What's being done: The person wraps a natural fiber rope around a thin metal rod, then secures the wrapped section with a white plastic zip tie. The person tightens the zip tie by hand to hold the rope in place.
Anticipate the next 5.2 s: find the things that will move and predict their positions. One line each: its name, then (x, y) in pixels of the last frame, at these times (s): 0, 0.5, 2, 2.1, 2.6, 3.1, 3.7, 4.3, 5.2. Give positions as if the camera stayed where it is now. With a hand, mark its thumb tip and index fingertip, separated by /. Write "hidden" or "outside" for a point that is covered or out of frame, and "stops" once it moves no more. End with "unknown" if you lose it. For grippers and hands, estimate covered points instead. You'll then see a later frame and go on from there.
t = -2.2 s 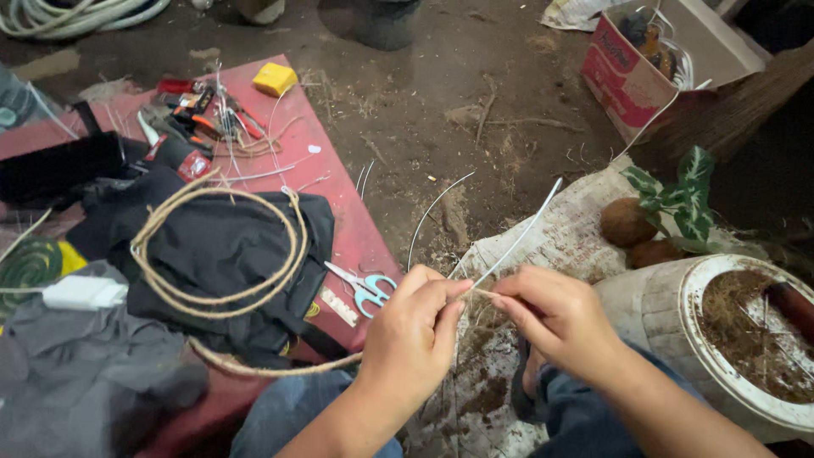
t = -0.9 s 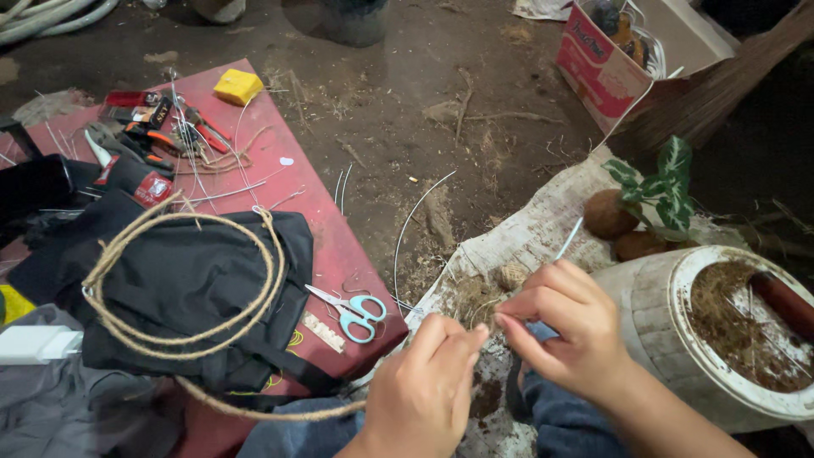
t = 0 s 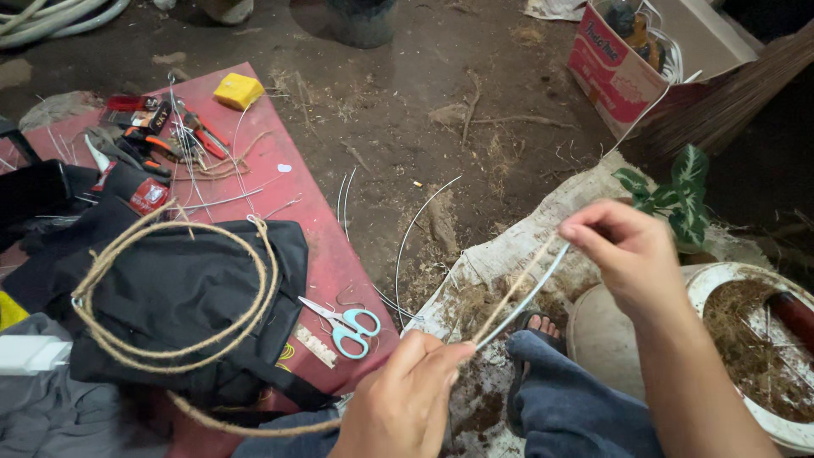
thin metal rod, partly rope-wrapped: (486, 341) (468, 340) (481, 354) (474, 343) (454, 313) (478, 361) (477, 339) (480, 354) (463, 339)
natural fiber rope: (515, 288) (450, 357) (511, 316) (501, 309) (468, 382) (519, 309) (472, 394) (511, 308) (502, 376)
left hand: (450, 373)/(466, 350) (442, 363)/(455, 341) (437, 383)/(462, 361) (432, 379)/(454, 353) (418, 351)/(442, 310) (430, 391)/(457, 368) (441, 371)/(472, 332) (432, 387)/(460, 361) (421, 374)/(450, 344)
right hand: (571, 232)/(570, 226) (492, 345)/(470, 322) (544, 262)/(547, 276) (524, 289)/(526, 290) (508, 453)/(530, 444) (563, 257)/(554, 251) outside/(510, 451) (556, 265)/(552, 263) (566, 412)/(572, 425)

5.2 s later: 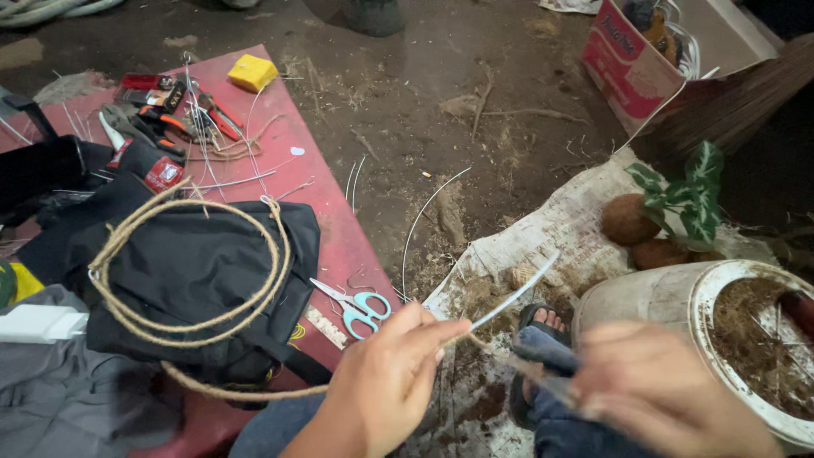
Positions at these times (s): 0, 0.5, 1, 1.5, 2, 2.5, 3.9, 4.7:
thin metal rod, partly rope-wrapped: (476, 326) (478, 324) (489, 316) (489, 338) (473, 315) (489, 335) (500, 344) (490, 322)
natural fiber rope: (514, 363) (491, 321) (490, 372) (525, 296) (474, 355) (550, 311) (535, 298) (508, 375)
left hand: (432, 358)/(462, 330) (431, 364)/(462, 331) (441, 357)/(475, 320) (432, 371)/(467, 340) (436, 353)/(458, 297) (430, 372)/(479, 335) (442, 380)/(482, 348) (442, 360)/(478, 320)
right hand: (578, 399)/(583, 413) (508, 322)/(507, 324) outside/(579, 443) (568, 258)/(562, 261) (504, 418)/(509, 410) (608, 288)/(611, 286) (576, 261)/(575, 253) (570, 438)/(583, 421)

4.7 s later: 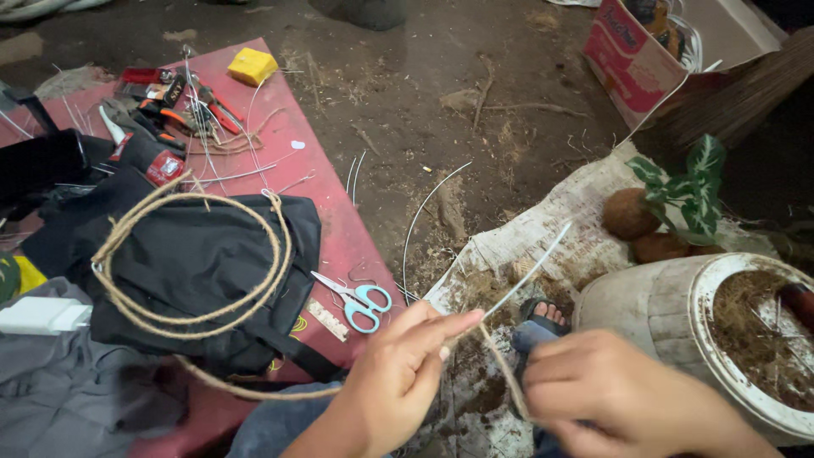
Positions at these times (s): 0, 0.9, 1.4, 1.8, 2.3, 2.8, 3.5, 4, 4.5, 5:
thin metal rod, partly rope-wrapped: (487, 317) (492, 330) (493, 344) (493, 343) (495, 330) (501, 348) (497, 330) (501, 354) (495, 324) (507, 337)
natural fiber rope: (505, 370) (491, 367) (530, 312) (506, 327) (488, 370) (533, 309) (517, 379) (541, 321) (489, 356) (493, 364)
left hand: (440, 355)/(476, 315) (438, 369)/(477, 318) (435, 383)/(475, 350) (433, 387)/(476, 353) (441, 373)/(484, 328) (436, 391)/(483, 354) (439, 373)/(485, 331) (436, 395)/(483, 359) (446, 363)/(475, 320) (462, 382)/(501, 330)
right hand: (566, 433)/(580, 416) (511, 416)/(509, 412) (582, 283)/(577, 281) (514, 317)/(523, 323) (498, 413)/(501, 413) (552, 281)/(552, 285) (569, 430)/(580, 424) (569, 281)/(568, 296) (508, 397)/(503, 389) (506, 414)/(507, 400)

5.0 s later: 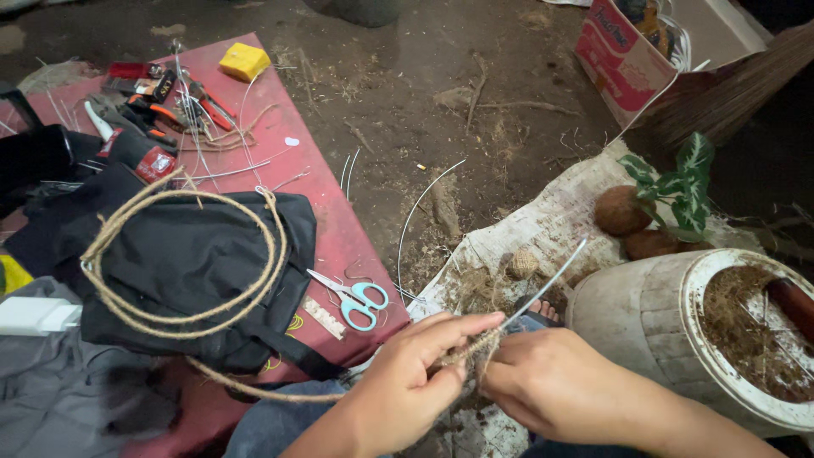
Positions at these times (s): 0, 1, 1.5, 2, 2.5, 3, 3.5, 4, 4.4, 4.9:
thin metal rod, partly rope-wrapped: (501, 328) (498, 353) (483, 328) (490, 330) (498, 343) (478, 330) (484, 328) (475, 320) (491, 327) (495, 334)
natural fiber rope: (487, 356) (532, 311) (483, 356) (526, 353) (536, 305) (465, 355) (511, 331) (478, 332) (492, 363) (512, 313)
left hand: (457, 374)/(495, 322) (469, 373)/(485, 355) (455, 350)/(473, 322) (456, 354)/(479, 327) (462, 366)/(483, 346) (448, 348)/(467, 320) (448, 355)/(476, 324) (444, 347)/(464, 317) (455, 356)/(483, 323) (450, 367)/(479, 335)
right hand: (500, 405)/(501, 391) (565, 279)/(561, 274) (504, 396)/(502, 383) (588, 373)/(583, 385) (573, 279)/(572, 273) (485, 387)/(468, 371) (548, 342)/(560, 347) (493, 352)/(497, 352) (503, 419)/(521, 402) (520, 290)/(529, 301)

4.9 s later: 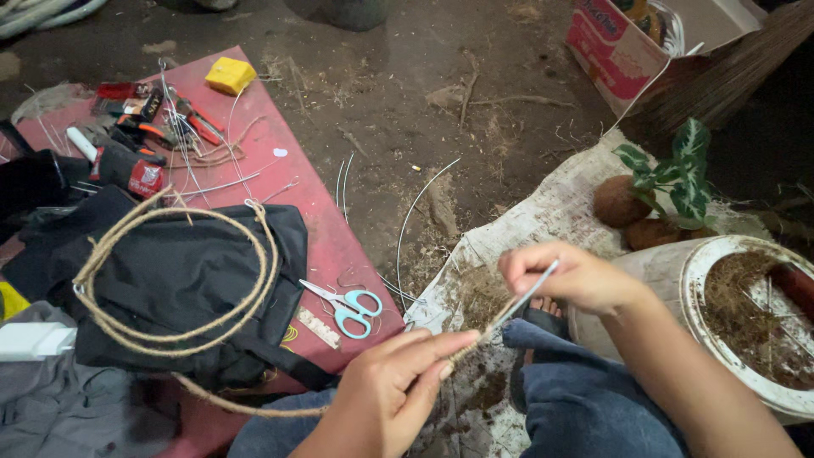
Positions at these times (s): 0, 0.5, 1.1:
thin metal rod, partly rope-wrapped: (486, 335) (477, 320) (486, 336)
natural fiber rope: (504, 312) (476, 357) (504, 317)
left hand: (442, 370)/(469, 337) (438, 358)/(468, 312) (438, 373)/(469, 338)
right hand: (512, 288)/(523, 299) (492, 406)/(508, 391) (517, 293)/(533, 310)

